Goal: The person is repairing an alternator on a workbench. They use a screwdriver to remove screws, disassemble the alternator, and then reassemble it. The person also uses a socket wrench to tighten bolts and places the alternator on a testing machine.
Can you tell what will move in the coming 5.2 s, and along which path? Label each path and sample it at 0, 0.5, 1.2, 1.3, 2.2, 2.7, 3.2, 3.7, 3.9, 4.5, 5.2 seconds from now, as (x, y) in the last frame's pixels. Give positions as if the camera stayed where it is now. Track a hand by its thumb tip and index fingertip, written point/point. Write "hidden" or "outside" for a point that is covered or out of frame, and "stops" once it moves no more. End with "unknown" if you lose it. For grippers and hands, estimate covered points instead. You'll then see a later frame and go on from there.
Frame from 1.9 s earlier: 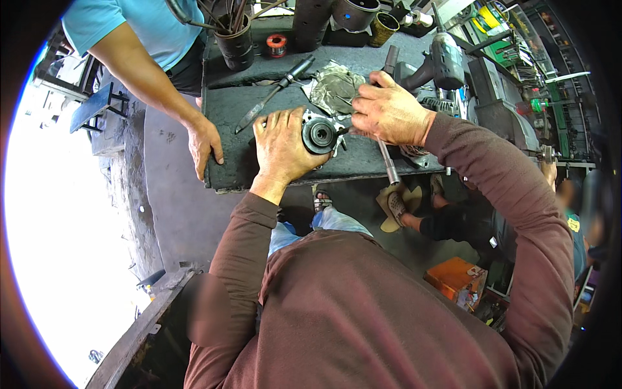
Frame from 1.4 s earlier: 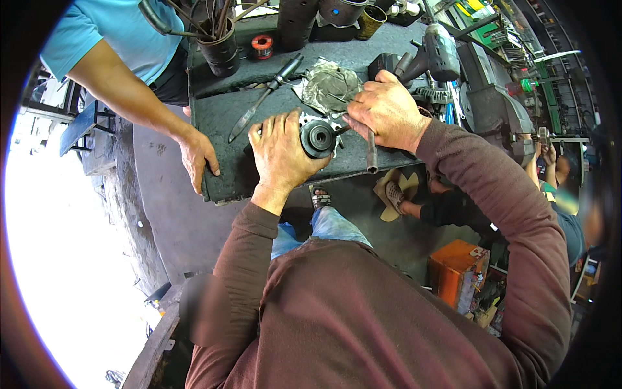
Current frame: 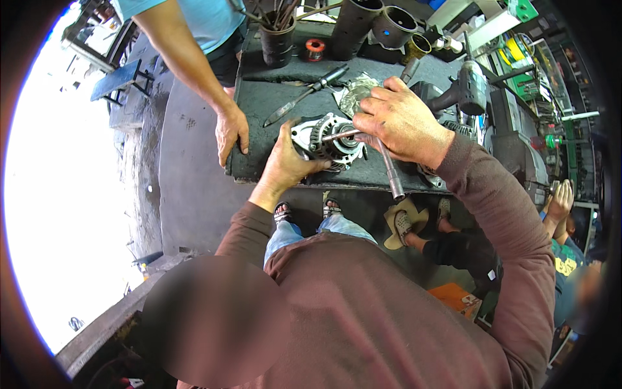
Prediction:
silver alternator with black pulley: (328, 141) (335, 135) (331, 138) (331, 138) (337, 141) (337, 138) (338, 135) (331, 127) (327, 128) (328, 142) (328, 141)
three-way metal socket wrench: (374, 131) (362, 121) (359, 124) (361, 126) (370, 136) (375, 126) (414, 114) (431, 191) (436, 195) (407, 149) (376, 124)
left hand: (329, 167)/(299, 117) (345, 156)/(319, 110) (354, 160)/(330, 115) (354, 159)/(330, 115) (357, 165)/(339, 123) (349, 160)/(332, 117) (342, 160)/(336, 109) (348, 131)/(325, 104) (336, 134)/(328, 100) (334, 164)/(319, 118) (343, 164)/(321, 118)
right hand: (362, 140)/(364, 126) (353, 127)/(353, 121) (348, 133)/(353, 120) (345, 134)/(352, 121) (350, 146)/(365, 133) (352, 135)/(368, 126) (391, 122)/(406, 117) (418, 187)/(427, 188) (422, 191)/(431, 195) (393, 151)/(405, 146) (372, 127)/(371, 120)

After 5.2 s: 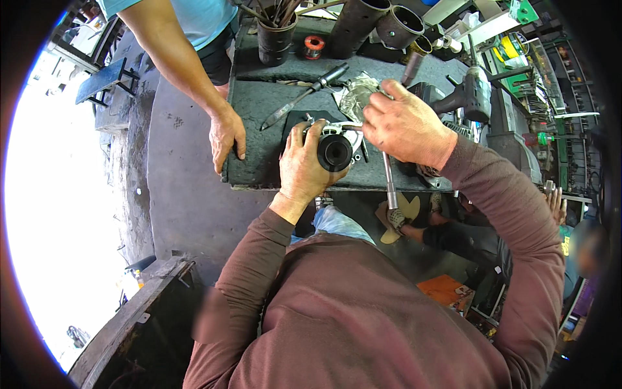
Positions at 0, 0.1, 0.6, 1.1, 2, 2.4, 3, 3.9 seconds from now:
left hand: (345, 168)/(321, 121) (342, 169)/(322, 121) (343, 169)/(337, 130) stops
right hand: (376, 133)/(376, 125) (370, 132)/(370, 124) (374, 135)/(380, 130) (374, 140)/(385, 141) (383, 136)/(388, 128) (377, 134)/(377, 126) (377, 140)/(382, 132) (379, 138)/(386, 135)

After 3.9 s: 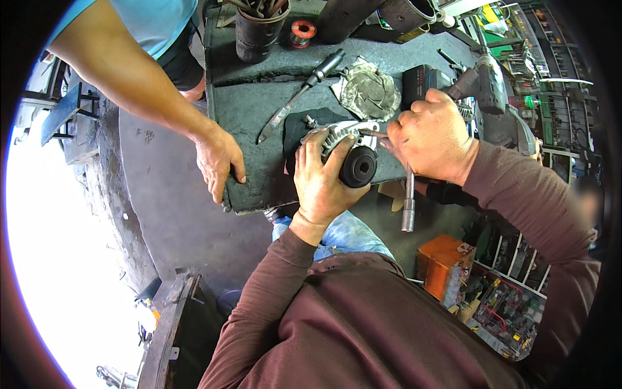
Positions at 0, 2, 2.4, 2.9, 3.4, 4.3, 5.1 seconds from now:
silver alternator with black pulley: (345, 154) (343, 149) (344, 148) (345, 155) (345, 152) (341, 139) (343, 139)
three-way metal socket wrench: (406, 141) (407, 181) (405, 183) (402, 189) (416, 180) (379, 114) (373, 118)
left hand: (357, 175)/(351, 137) (350, 181)/(344, 128) (350, 177)/(345, 128) (353, 180)/(346, 131) (354, 178)/(345, 130) (351, 170)/(304, 119) (359, 169)/(318, 109)
right hand: (398, 141)/(405, 137) (398, 179)/(404, 175) (393, 179)/(402, 174) (391, 188)/(406, 186) (397, 180)/(417, 179) (370, 121)/(371, 113) (363, 130)/(363, 120)

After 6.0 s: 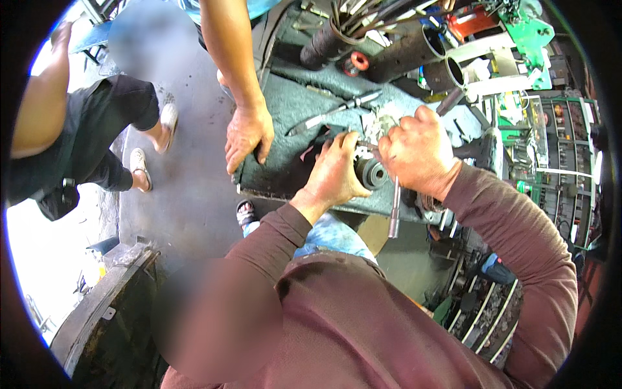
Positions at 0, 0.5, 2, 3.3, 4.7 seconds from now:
silver alternator with black pulley: (360, 165) (362, 170) (343, 169) (361, 162) (365, 177)
three-way metal socket wrench: (398, 152) (397, 156) (421, 265) (429, 190) (426, 204)
left hand: (365, 190)/(354, 133) (370, 193)/(354, 135) (316, 185)/(364, 172) (366, 181)/(372, 140) (365, 201)/(387, 167)
right hand: (390, 155)/(395, 149) (389, 157)/(395, 153) (405, 260)/(407, 264) (413, 191)/(421, 187) (409, 207)/(412, 202)

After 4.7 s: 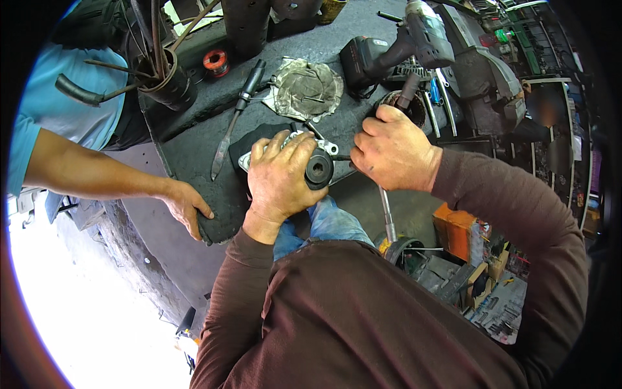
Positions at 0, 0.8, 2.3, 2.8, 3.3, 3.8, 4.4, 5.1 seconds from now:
silver alternator with black pulley: (301, 163) (300, 164) (297, 166) (295, 157) (292, 164) (278, 167) stops
three-way metal socket wrench: (377, 156) (384, 163) (378, 165) (374, 148) (329, 100) stops
left hand: (321, 182)/(315, 139) (323, 179)/(315, 144) (324, 177)/(315, 142) (318, 171)/(305, 132) (307, 186)/(245, 158) (254, 181)/(257, 176) (265, 170)/(237, 173) (267, 156)/(248, 150)
right hand: (364, 164)/(367, 155) (369, 167)/(378, 161) (363, 172)/(379, 164) (360, 154)/(375, 147) (323, 101)/(323, 100) (307, 188)/(281, 164) (305, 160)/(296, 139) (319, 137)/(321, 175)

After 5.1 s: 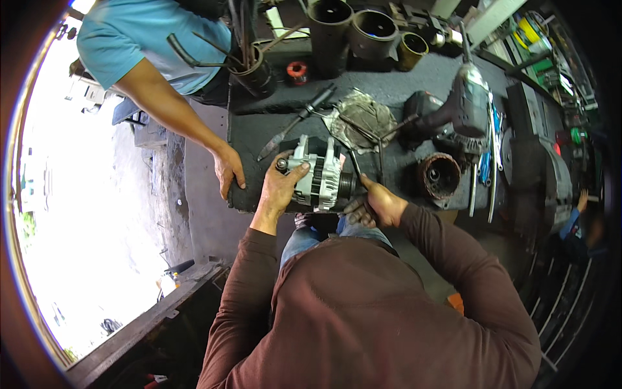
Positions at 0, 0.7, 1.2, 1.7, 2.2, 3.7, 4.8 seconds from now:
silver alternator with black pulley: (318, 178) (326, 189) (292, 340) (297, 388) outside outside outside
left hand: (307, 164)/(297, 153) (309, 189)/(294, 163) (283, 357)/(270, 341) outside outside outside outside
right hand: (363, 171)/(349, 203) (358, 168)/(345, 179) (282, 325)/(285, 322) (279, 379)/(279, 383) outside outside outside

